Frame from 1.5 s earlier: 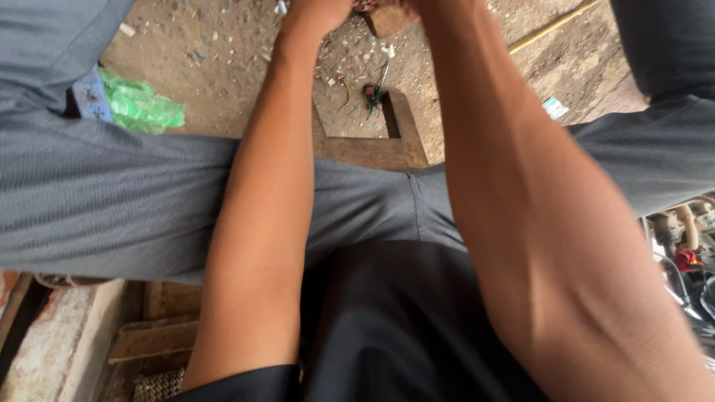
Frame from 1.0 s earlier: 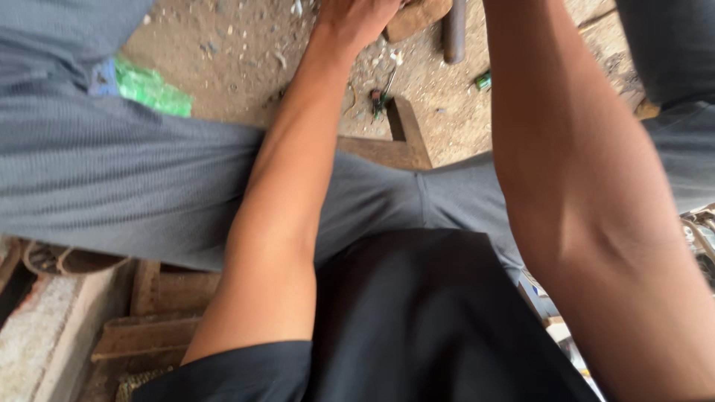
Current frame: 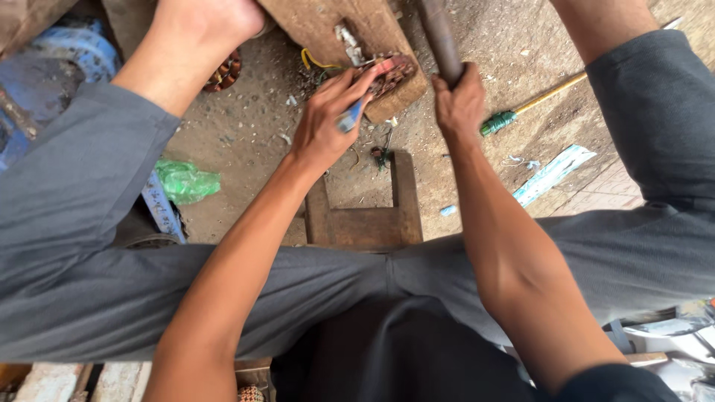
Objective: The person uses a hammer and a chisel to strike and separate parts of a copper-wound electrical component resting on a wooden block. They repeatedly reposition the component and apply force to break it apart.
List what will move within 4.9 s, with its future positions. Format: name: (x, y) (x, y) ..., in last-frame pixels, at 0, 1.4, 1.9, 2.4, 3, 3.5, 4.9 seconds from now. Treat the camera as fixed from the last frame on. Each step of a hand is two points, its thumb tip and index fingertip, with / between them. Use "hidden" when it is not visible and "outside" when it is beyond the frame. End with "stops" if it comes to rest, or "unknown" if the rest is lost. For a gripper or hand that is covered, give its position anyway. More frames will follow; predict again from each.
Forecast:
ball-peen hammer with wooden handle: (439, 33) (364, 172) (368, 170) (362, 168) (570, 170) (563, 213) (537, 205)
blue-handled chisel: (351, 116) hidden hidden (419, 52) (393, 36) outside (353, 15)
copper-wound stator with wires: (385, 76) (427, 31) (431, 34) (434, 38) (420, 42) (379, 49) (377, 60)
left hand: (369, 96)/(373, 68) (413, 61)/(414, 22) (417, 58)/(417, 32) (432, 63)/(427, 28) (408, 43)/(414, 29) (381, 29)/(375, 20) (374, 37)/(375, 21)
right hand: (439, 75)/(456, 69) (461, 192)/(498, 176) (463, 209)/(489, 183) (460, 193)/(490, 171) (591, 187)/(560, 196) (549, 204)/(521, 206) (503, 196)/(495, 202)

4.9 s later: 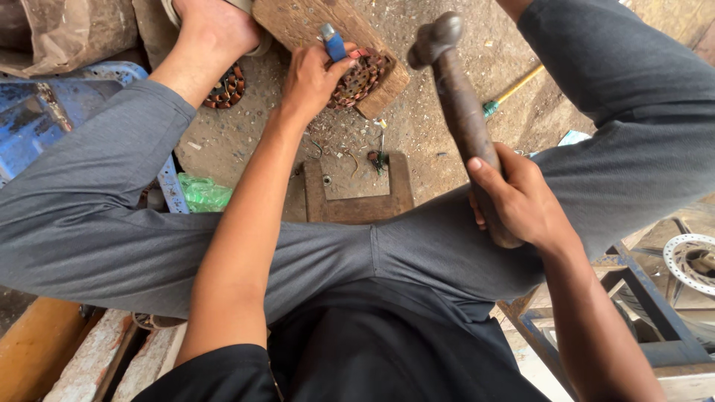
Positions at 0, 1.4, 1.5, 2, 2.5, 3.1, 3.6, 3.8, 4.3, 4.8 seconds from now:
ball-peen hammer with wooden handle: (464, 117) (420, 82) (511, 7) (490, 150) (445, 119) (444, 60) (419, 108) (526, 30) (492, 161) (425, 102)
blue-handled chisel: (334, 45) (393, 73) (390, 69) (347, 68) (349, 73) (378, 88) (390, 97) (391, 85) (353, 88) (358, 99)
copper-wound stator with wires: (360, 78) (392, 89) (389, 85) (369, 92) (369, 91) (393, 93) (393, 102) (392, 98) (374, 100) (380, 100)
left hand: (353, 59)/(353, 47) (385, 84)/(387, 77) (379, 87)/(380, 79) (368, 86)/(358, 77) (358, 83)/(363, 75) (375, 101)/(375, 100) (385, 112)/(386, 95) (384, 104)/(375, 97) (368, 91)/(370, 83) (368, 102)/(371, 89)
right hand: (473, 158)/(473, 173) (454, 127)/(472, 145) (498, 115)/(491, 119) (497, 188)/(486, 198) (463, 162)/(468, 177) (446, 130)/(457, 127) (449, 159)/(471, 181) (524, 147)/(501, 160) (499, 209)/(485, 213) (432, 161)/(438, 164)

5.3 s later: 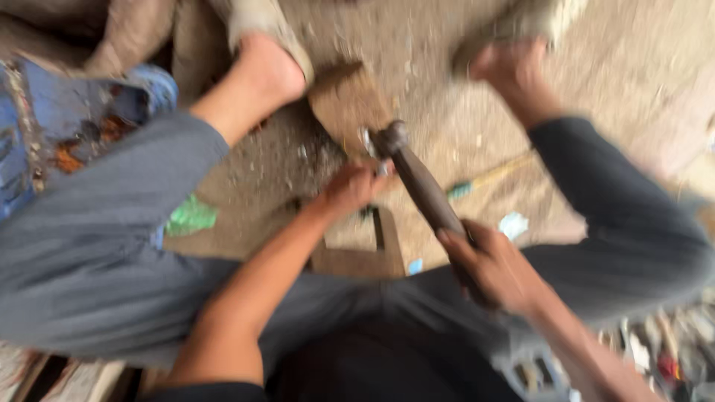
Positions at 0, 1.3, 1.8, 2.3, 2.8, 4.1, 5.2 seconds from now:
ball-peen hammer with wooden handle: (427, 199) (543, 281) (537, 261) (544, 255) (544, 256) (532, 269) (531, 269)
blue-handled chisel: (383, 170) hidden (366, 177) (326, 117) (349, 130) (336, 100) (366, 95)
copper-wound stator with wires: hidden (402, 176) (441, 173) (453, 209) (453, 209) (453, 209) (412, 162)
left hand: (386, 172)/(389, 160) (386, 143)/(364, 144) (372, 156)/(348, 160) (327, 131)/(314, 135) (342, 158)/(336, 139) (330, 114)/(322, 94) (373, 103)/(370, 96)
right hand: (447, 240)/(454, 257) (537, 323)/(513, 314) (542, 300)/(512, 294) (544, 284)/(513, 282) (545, 285)/(512, 282) (524, 295)/(502, 291) (523, 288)/(502, 288)

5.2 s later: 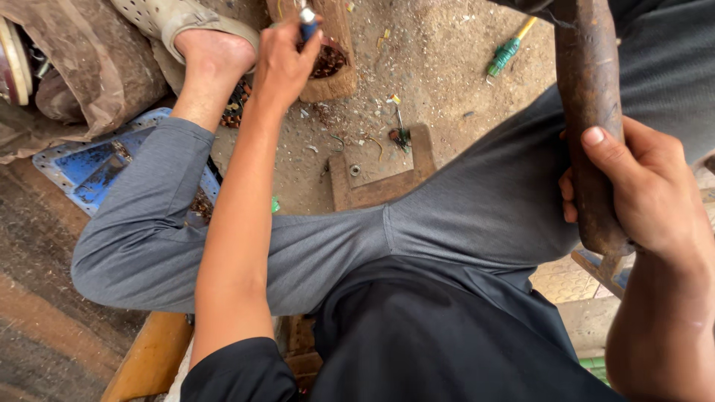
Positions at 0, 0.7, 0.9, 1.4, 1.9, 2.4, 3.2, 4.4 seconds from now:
ball-peen hammer with wooden handle: (588, 95) (373, 62) (377, 37) (416, 39) (407, 67) (402, 51) (396, 42) (396, 42)
blue-handled chisel: (308, 27) (325, 36) (320, 39) (322, 49) (294, 40) (261, 30) (348, 83) (315, 66)
copper-wound stator with wires: (323, 58) (328, 58) (328, 56) (329, 61) (304, 57) (304, 57) (308, 56) (303, 64)
left hand: (319, 29)/(316, 24) (331, 43)/(324, 42) (328, 44)/(317, 43) (329, 54)/(320, 36) (255, 11)/(257, 31) (275, 42)/(276, 46) (280, 60)/(273, 23) (279, 74)/(284, 44)
right hand: (585, 129)/(566, 144) (391, 113)/(391, 129) (390, 101)/(391, 114) (430, 75)/(420, 101) (430, 67)/(420, 96) (423, 77)/(447, 70) (364, 90)/(362, 85) (329, 80)/(331, 70)

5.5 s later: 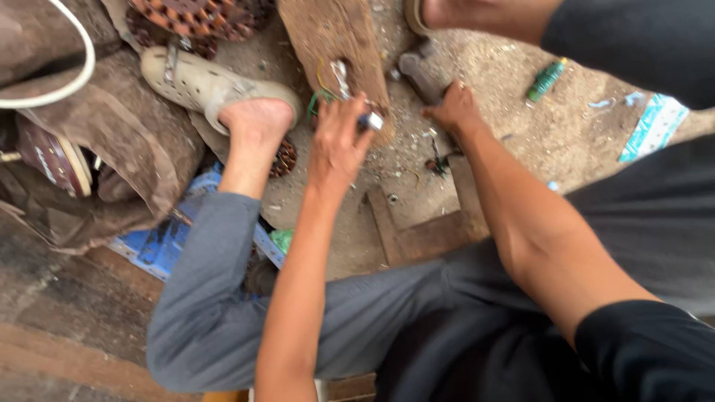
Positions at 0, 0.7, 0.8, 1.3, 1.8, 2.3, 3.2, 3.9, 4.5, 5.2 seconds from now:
ball-peen hammer with wooden handle: (430, 87) (441, 130) (455, 151) (425, 147) (454, 112) (473, 106) (444, 184) stops
blue-handled chisel: (369, 122) (369, 95) (365, 92) (359, 104) (288, 85) (331, 147) (429, 92) (426, 91) (388, 157) (425, 92)
copper-wound stator with wires: hidden (373, 107) (369, 109) (371, 112) (347, 122) (347, 122) (347, 122) (351, 127) (360, 126) (370, 115)
wooden block: (334, 58) (334, 58) (334, 58) (334, 58) (334, 58) (334, 58) (334, 58) (334, 58) (334, 58) (338, 91)
left hand: (372, 132)/(361, 95) (371, 102)/(357, 69) (368, 101)/(355, 68) (366, 105)/(351, 69) (322, 85)/(322, 75) (333, 156)/(324, 142) (314, 106)/(288, 79) (330, 103)/(320, 72) (333, 99)/(350, 44) (366, 100)/(352, 72)
right hand: (416, 109)/(453, 81) (450, 115)/(448, 103) (462, 128)/(455, 107) (451, 139)/(462, 123) (449, 93)/(466, 57) (475, 87)/(474, 66) (441, 102)/(445, 94) (438, 101)/(440, 90) (404, 152)/(419, 156) (432, 91)/(453, 90)

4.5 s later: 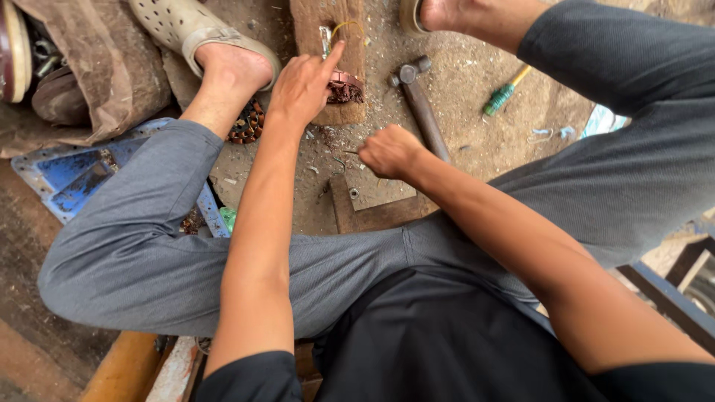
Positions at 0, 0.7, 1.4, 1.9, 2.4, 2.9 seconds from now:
blue-handled chisel: (357, 153) (400, 102) (404, 133) (394, 105) (378, 100) (375, 104)
copper-wound stator with wires: (341, 88) (351, 78) (354, 80) (356, 81) (351, 82) (351, 85)
wooden block: (328, 47) (324, 60) (329, 63) stops
left hand: (316, 87)/(341, 37) (347, 94)/(339, 61) (329, 88)/(336, 65) (327, 89)/(332, 70) (338, 95)/(340, 68) (340, 95)/(342, 68)
right hand: (373, 151)/(387, 158) (407, 101)/(425, 105) (409, 144)/(412, 130) (407, 123)/(401, 102) (400, 118)/(383, 94) (395, 132)/(381, 103)

